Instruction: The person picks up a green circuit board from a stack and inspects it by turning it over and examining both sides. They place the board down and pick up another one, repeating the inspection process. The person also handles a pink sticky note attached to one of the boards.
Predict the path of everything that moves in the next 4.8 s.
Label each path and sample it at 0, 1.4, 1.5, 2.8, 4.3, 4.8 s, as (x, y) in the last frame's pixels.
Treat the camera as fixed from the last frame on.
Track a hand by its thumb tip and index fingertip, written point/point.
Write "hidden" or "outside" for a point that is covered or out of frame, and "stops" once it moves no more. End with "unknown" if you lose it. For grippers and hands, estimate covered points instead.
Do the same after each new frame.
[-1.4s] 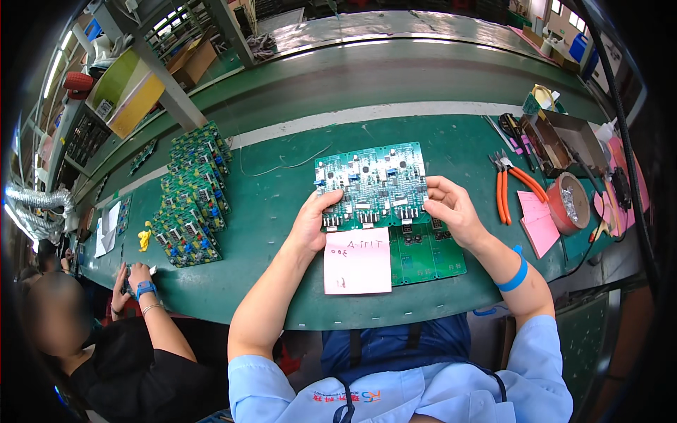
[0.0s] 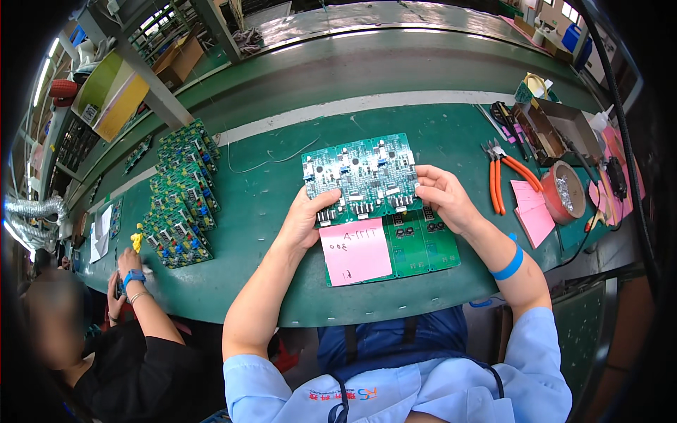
right hand: (416, 189)/(403, 172) (415, 188)/(403, 173) (415, 188)/(403, 173) (416, 188)/(403, 170) (401, 422)/outside (438, 140)/(423, 143)

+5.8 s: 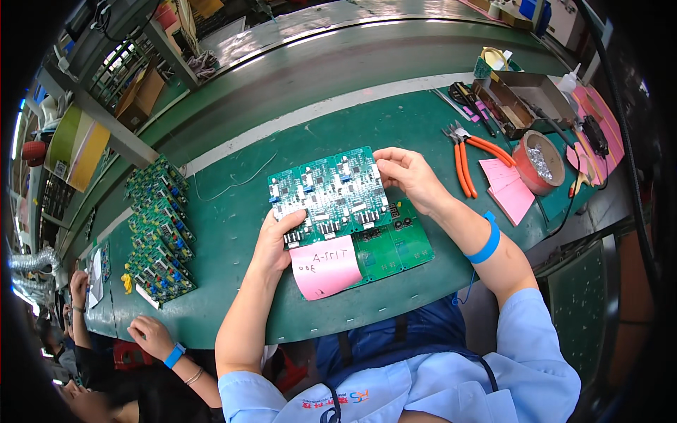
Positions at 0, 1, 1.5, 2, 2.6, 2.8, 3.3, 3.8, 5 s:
green circuit board with pink sticky note: (328, 197) (329, 197) (330, 198) (329, 198) (329, 198) (329, 198) (331, 198) (330, 197) (349, 199)
left hand: (303, 212)/(306, 196) (304, 211)/(306, 195) (305, 212)/(307, 195) (306, 212)/(308, 194) (306, 212)/(307, 195) (306, 212)/(307, 195) (305, 211)/(308, 195) (307, 210)/(310, 194) (316, 224)/(319, 211)

